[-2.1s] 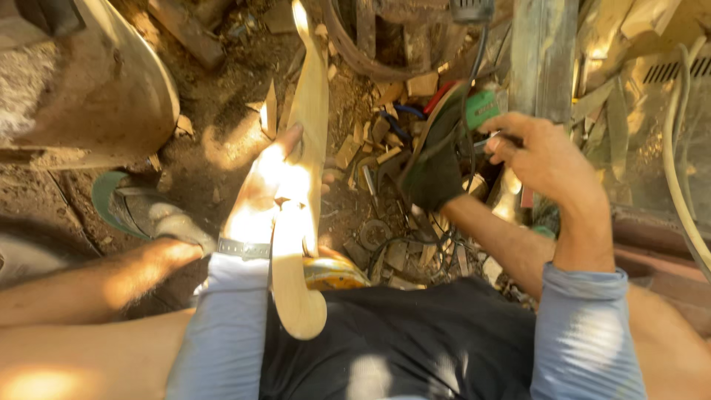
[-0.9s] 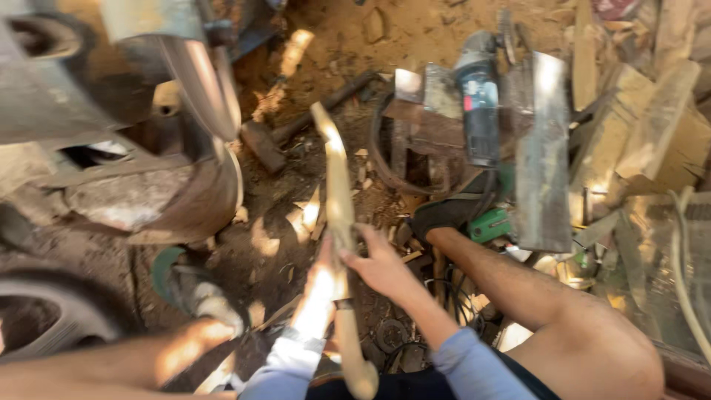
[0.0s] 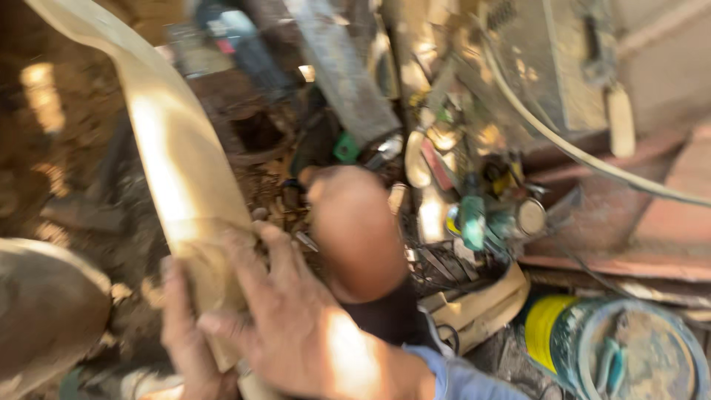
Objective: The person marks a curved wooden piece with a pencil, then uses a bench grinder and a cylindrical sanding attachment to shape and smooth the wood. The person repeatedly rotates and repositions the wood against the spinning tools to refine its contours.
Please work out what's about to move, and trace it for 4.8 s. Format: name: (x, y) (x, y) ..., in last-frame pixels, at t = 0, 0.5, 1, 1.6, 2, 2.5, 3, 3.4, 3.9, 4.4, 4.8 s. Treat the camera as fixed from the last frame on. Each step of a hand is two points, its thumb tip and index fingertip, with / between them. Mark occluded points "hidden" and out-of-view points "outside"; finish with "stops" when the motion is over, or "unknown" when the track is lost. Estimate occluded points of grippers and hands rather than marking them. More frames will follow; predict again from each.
carved wooden sheath: (183, 178) (298, 204) (414, 132) (377, 126) (371, 121) (364, 121) (352, 127) (355, 131) (419, 126) (355, 147) (306, 163)
knife with curved wooden handle: (256, 389) (341, 352) (434, 311) (398, 302) (388, 305) (380, 305) (364, 314) (361, 325) (403, 368) (408, 348) (413, 332)
bright green power tool: (347, 148) (347, 148) (347, 148) (347, 148) (347, 148) (389, 146) (398, 184) (394, 202) (378, 222) (359, 247) (359, 247)
black power cord: (382, 250) (382, 250) (410, 226) (405, 236) (420, 245) (461, 235) (461, 235) (461, 235) hidden hidden hidden
long dark metal file: (229, 333) (229, 333) (229, 333) (229, 333) (229, 333) (229, 333) (229, 333) (229, 333) (229, 333) (229, 333) (251, 316)
left hand: (184, 271)/(214, 249) (302, 235)/(295, 205) (401, 168)/(411, 168) (362, 156)/(377, 167) (348, 156)/(378, 164) (345, 152)/(377, 159) (333, 161)/(361, 165) (347, 166)/(363, 171) (401, 191)/(407, 165) (146, 304)/(169, 298) (251, 327)/(247, 309)
right hand: (209, 322)/(237, 235) (387, 311)/(372, 266) (447, 200)/(436, 199) (384, 268)/(386, 245) (395, 231)/(391, 231) (376, 183)/(392, 151) (392, 218)/(404, 206) (382, 230)/(394, 221) (411, 215)/(436, 131) (252, 223)/(269, 158) (254, 214)/(266, 150)

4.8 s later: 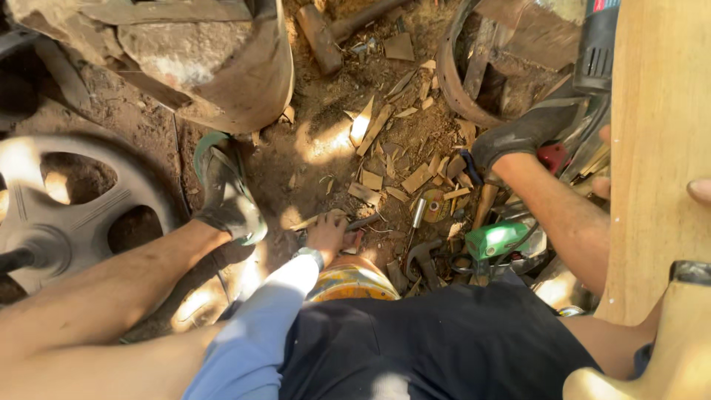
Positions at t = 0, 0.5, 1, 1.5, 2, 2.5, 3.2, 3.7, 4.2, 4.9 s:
carved wooden sheath: (664, 139) (698, 136) (680, 169) (659, 134) (603, 98) (493, 128) (402, 218) (388, 220) (380, 215) (372, 230)
knife with curved wooden handle: (672, 350) (694, 349) (694, 356) (652, 324) (629, 301) (550, 300) outside (491, 7) outside outside
short yellow pencil: hidden hidden hidden hidden hidden (398, 118) (388, 146) (381, 168) (508, 60) (504, 143)
long dark metal file: (347, 228) (295, 169) (289, 185) stops
small green and white packet: (328, 250) (329, 232) (328, 234) stops
left hand: (337, 236)/(342, 220) (346, 204)/(338, 173) (340, 239)/(350, 230) (360, 214)/(368, 197) (456, 208)/(460, 202) (388, 162)/(412, 139) (402, 167)/(422, 153) (404, 159)/(424, 148) (381, 155)/(391, 141) (377, 160)/(398, 148)
right hand: (573, 154)/(582, 103) (615, 169)/(629, 107) (620, 183)/(638, 111) (677, 189)/(702, 106) (633, 180)/(630, 92) (537, 139)/(503, 68) (469, 117)/(436, 115) (429, 139)/(410, 125) (521, 65)/(521, 63) (502, 136)/(483, 114)

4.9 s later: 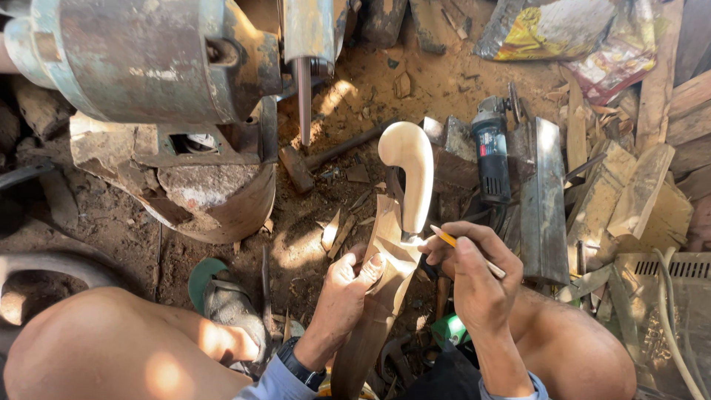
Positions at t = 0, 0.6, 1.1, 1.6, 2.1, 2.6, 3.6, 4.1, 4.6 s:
knife with curved wooden handle: (414, 167) (429, 170) (426, 170) (428, 169) (427, 167) (431, 174) (435, 172) stops
short yellow pencil: (464, 250) (446, 256) (446, 255) (439, 257) (443, 257) (443, 257) (442, 250) (441, 245) (438, 244)
left hand: (380, 258)/(389, 250) (388, 259)/(395, 256) (389, 259)/(395, 257) (390, 262)/(394, 256) (389, 258)/(394, 255) (391, 260)/(397, 258) (394, 265)/(392, 269) stops
right hand: (463, 246)/(450, 233) (432, 246)/(429, 238) (436, 244)/(431, 239) (423, 246)/(423, 238) (428, 247)/(427, 241) (430, 247)/(429, 240) (426, 239)/(427, 233) (424, 235)/(426, 227) (419, 232)/(422, 226)

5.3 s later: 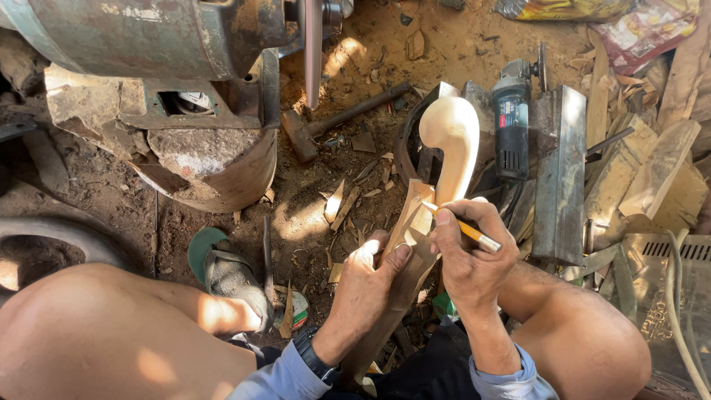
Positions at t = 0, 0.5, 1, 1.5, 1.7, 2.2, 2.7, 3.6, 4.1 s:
carved wooden sheath: (398, 291) (401, 291) (400, 286) (400, 287) (401, 287) (403, 287) (394, 290) (420, 235) (414, 247)
knife with curved wooden handle: (458, 144) (460, 147) (460, 141) (461, 142) (463, 142) (464, 144) (451, 148) (630, 159) (614, 168)
short yellow pencil: (462, 227) (475, 225) (458, 219) (466, 221) (469, 223) (472, 233) (547, 215) hidden hidden
left hand: (408, 247)/(403, 255) (410, 246)/(406, 248) (410, 246)/(406, 244) (411, 246)/(408, 255) (411, 247)/(408, 250) (412, 246)/(408, 251) (403, 245)/(405, 243) (451, 282)/(418, 186) (435, 279)/(421, 206)
right hand: (443, 213)/(445, 212) (457, 213)/(456, 208) (438, 206)/(442, 202) (445, 206)/(447, 206) (448, 207)/(451, 210) (452, 216)/(454, 221) (536, 200)/(528, 191) (647, 129)/(624, 114) (630, 154)/(613, 118)

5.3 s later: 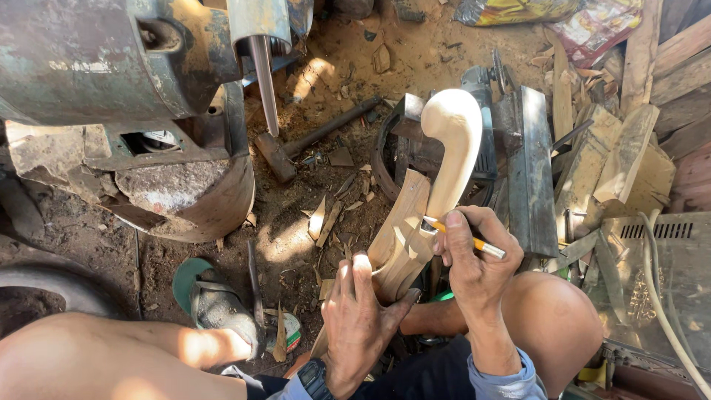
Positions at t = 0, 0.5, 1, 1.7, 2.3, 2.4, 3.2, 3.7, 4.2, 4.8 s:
carved wooden sheath: (378, 278) (379, 276) (377, 280) (376, 279) (375, 279) (375, 280) (376, 281) (377, 279) (369, 251) (354, 155)
knife with curved wooden handle: (459, 144) (459, 143) (457, 145) (454, 143) (451, 145) (451, 145) (451, 143) (455, 148) (488, 168) (412, 242)
short yellow pencil: (467, 238) (466, 238) (461, 239) (454, 233) (452, 230) (452, 230) (452, 223) (480, 214) (456, 220) (438, 224)
left hand: (414, 295)/(361, 251) (413, 297)/(364, 254) (411, 297)/(361, 257) (407, 297)/(361, 259) (405, 297)/(362, 262) (405, 297)/(362, 262) (406, 297)/(362, 263) (408, 296)/(362, 260) (395, 265)/(364, 210) (357, 156)/(379, 161)
right hand: (455, 214)/(447, 220) (451, 214)/(444, 222) (447, 216)/(439, 226) (436, 212)/(433, 215) (434, 211)/(433, 213) (433, 211)/(433, 213) (431, 205)/(433, 204) (474, 191)/(464, 180) (485, 141)/(497, 126) (404, 264)/(444, 240)

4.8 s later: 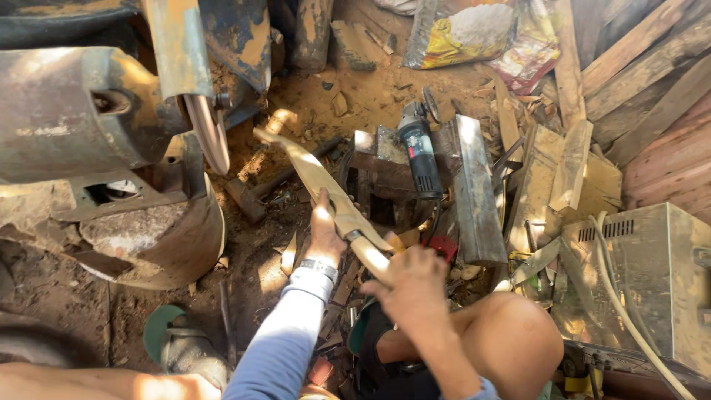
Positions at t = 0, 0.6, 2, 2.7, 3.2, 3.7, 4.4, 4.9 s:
carved wooden sheath: (322, 189) (294, 171) (290, 293) (274, 319) (270, 292) (271, 280) (275, 276) (279, 274)
knife with curved wooden handle: (378, 262) (394, 333) (288, 217) (288, 217) (288, 217) hidden hidden hidden
left hand: (323, 190)/(346, 192) (295, 155)/(305, 161) (323, 282)/(339, 273) (228, 248)/(233, 234) (230, 220)/(240, 212) (232, 209)/(242, 204) (237, 206)/(247, 199) (238, 203)/(249, 199)
right hand: (369, 283)/(403, 256) (407, 371)/(400, 327) (354, 264)/(347, 248) (261, 242)/(253, 249) (252, 240)/(258, 226) (249, 228)/(255, 213) (255, 222)/(260, 211) (257, 222)/(262, 208)

